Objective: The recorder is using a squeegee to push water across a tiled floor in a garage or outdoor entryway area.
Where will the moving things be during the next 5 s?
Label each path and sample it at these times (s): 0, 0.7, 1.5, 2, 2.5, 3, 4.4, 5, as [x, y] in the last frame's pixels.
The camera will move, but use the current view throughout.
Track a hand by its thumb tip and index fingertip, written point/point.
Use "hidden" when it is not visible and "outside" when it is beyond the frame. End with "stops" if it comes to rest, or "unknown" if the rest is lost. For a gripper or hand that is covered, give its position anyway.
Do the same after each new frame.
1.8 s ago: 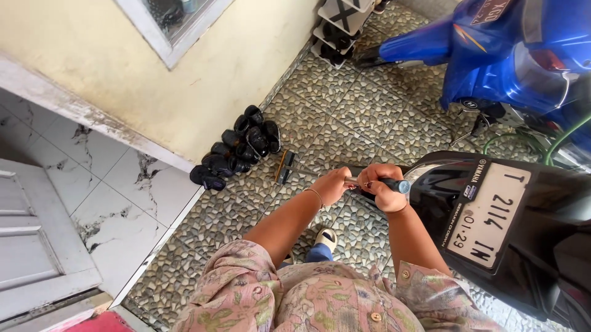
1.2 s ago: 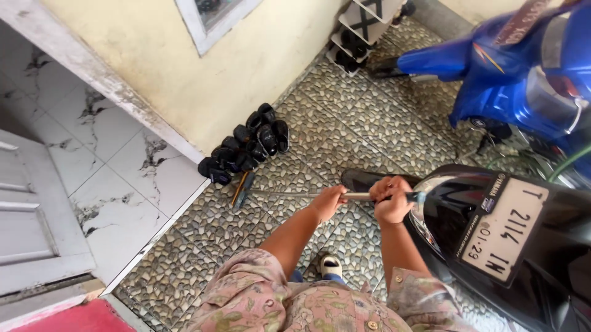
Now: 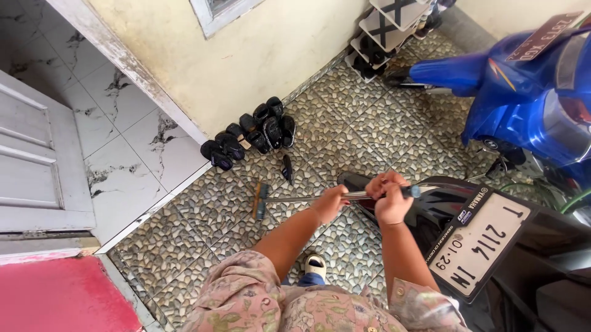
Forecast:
long-handled floor squeegee brush: [336, 196] [370, 201] [358, 189] [347, 200] [374, 190] [343, 184] [310, 189] [266, 218]
small black sandal: [287, 168] [287, 168] [283, 161] [279, 167] [279, 167] [251, 174] [223, 176] [223, 176]
left hand: [342, 203]/[345, 200] [371, 205]/[373, 199] [360, 195]/[355, 190] [358, 207]/[357, 200] [376, 194]/[374, 191] [345, 188]/[346, 184] [310, 193]/[317, 190] [287, 216]/[290, 213]
right hand: [386, 186]/[387, 189] [396, 207]/[396, 211] [391, 185]/[393, 189] [408, 185]/[409, 189] [403, 194]/[405, 196] [385, 184]/[387, 188] [352, 185]/[355, 190] [317, 201]/[317, 207]

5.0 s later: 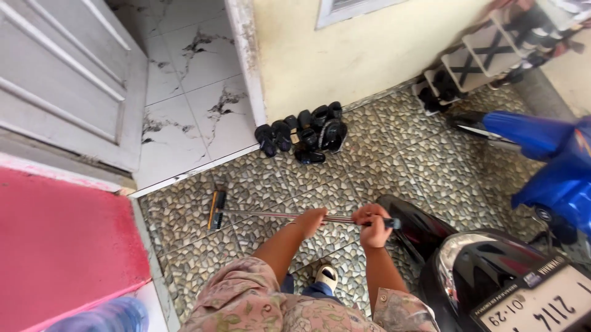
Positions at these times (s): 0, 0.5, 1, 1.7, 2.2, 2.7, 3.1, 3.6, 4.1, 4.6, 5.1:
long-handled floor squeegee brush: [307, 217] [323, 203] [305, 192] [200, 198] [167, 195] [173, 163] [182, 164] [175, 164] [178, 159] [181, 178] [185, 183]
left hand: [322, 220]/[325, 218] [329, 201]/[331, 203] [314, 194]/[313, 189] [217, 195]/[216, 193] [196, 190]/[190, 182] [196, 164]/[191, 158] [214, 167]/[207, 161] [199, 157]/[195, 160] [204, 155]/[197, 156] [201, 165]/[201, 173] [203, 173]/[202, 175]
right hand: [370, 214]/[368, 220] [372, 197]/[370, 199] [347, 179]/[349, 189] [228, 152]/[230, 160] [166, 159]/[185, 171] [177, 153]/[191, 149] [209, 137]/[196, 132] [174, 137]/[187, 139] [177, 131]/[189, 128] [192, 152]/[202, 147] [185, 151]/[195, 148]

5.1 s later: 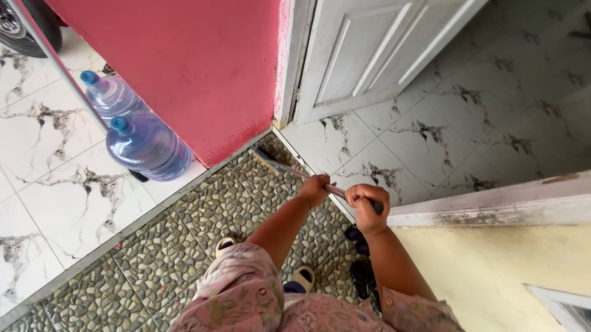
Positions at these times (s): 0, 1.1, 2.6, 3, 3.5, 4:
long-handled floor squeegee brush: [321, 185] [277, 206] [280, 197] [267, 200] [280, 190] [295, 184]
left hand: [331, 187]/[328, 187] [294, 205]/[292, 203] [293, 199]/[293, 199] [291, 204]/[284, 203] [294, 200]/[294, 192] [305, 198]/[306, 190]
right hand: [359, 196]/[365, 204] [295, 219]/[302, 229] [296, 221]/[297, 226] [270, 237]/[270, 237] [292, 214]/[288, 216] [307, 206]/[310, 210]

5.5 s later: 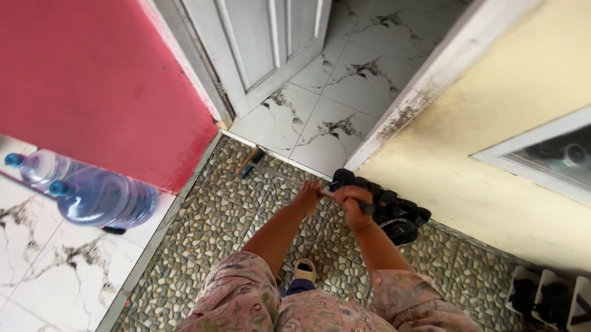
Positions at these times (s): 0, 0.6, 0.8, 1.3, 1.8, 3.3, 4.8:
long-handled floor squeegee brush: [308, 187] [359, 194] [337, 197] [262, 205] [226, 221] [217, 241] [178, 266]
left hand: [319, 199]/[319, 195] [362, 200]/[360, 194] [340, 203]/[341, 196] [274, 208]/[275, 204] [246, 220]/[247, 213] [241, 238]/[239, 231] [213, 260]/[213, 253]
right hand: [347, 196]/[343, 197] [391, 194]/[403, 200] [369, 201]/[377, 203] [275, 208]/[277, 219] [231, 230]/[242, 237] [230, 246]/[241, 258] [189, 302]/[176, 300]

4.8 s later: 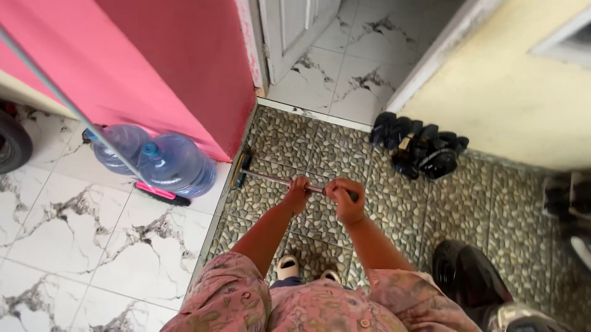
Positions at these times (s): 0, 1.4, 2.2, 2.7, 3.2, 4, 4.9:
long-handled floor squeegee brush: [297, 185] [335, 206] [364, 209] [359, 208] [372, 216] [388, 226] [398, 265]
left hand: [309, 192]/[308, 185] [339, 202]/[335, 208] [365, 217]/[368, 210] [362, 216]/[363, 212] [375, 229]/[378, 224] [381, 242]/[387, 238] [385, 272]/[391, 272]
right hand: [340, 189]/[334, 185] [371, 223]/[366, 220] [396, 232]/[398, 237] [382, 232]/[385, 239] [408, 241]/[399, 244] [411, 259]/[403, 260] [407, 308]/[400, 309]

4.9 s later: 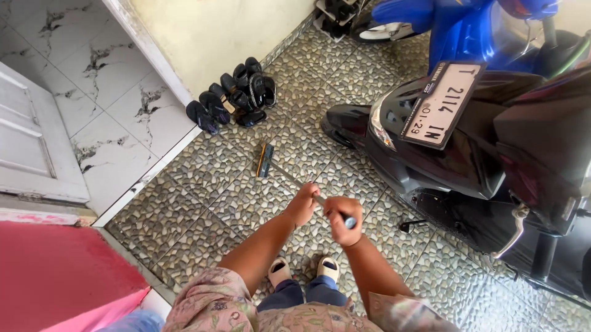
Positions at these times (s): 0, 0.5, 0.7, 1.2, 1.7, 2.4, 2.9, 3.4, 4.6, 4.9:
long-handled floor squeegee brush: [307, 191] [318, 187] [317, 182] [351, 186] [371, 190] [389, 207] [368, 215] [342, 248] [283, 272] [272, 283]
left hand: [317, 199]/[317, 194] [324, 199]/[326, 194] [323, 196]/[323, 190] [351, 199]/[355, 195] [372, 193]/[372, 194] [390, 211]/[387, 205] [376, 217]/[374, 210] [357, 243]/[349, 237] [301, 256]/[301, 249] [286, 263]/[284, 260]
right hand: [330, 212]/[330, 216] [336, 212]/[335, 215] [335, 216]/[333, 217] [375, 218]/[374, 220] [403, 210]/[400, 212] [426, 223]/[419, 222] [426, 225]/[420, 227] [376, 261]/[384, 265] [337, 243]/[344, 251] [318, 262]/[317, 269]

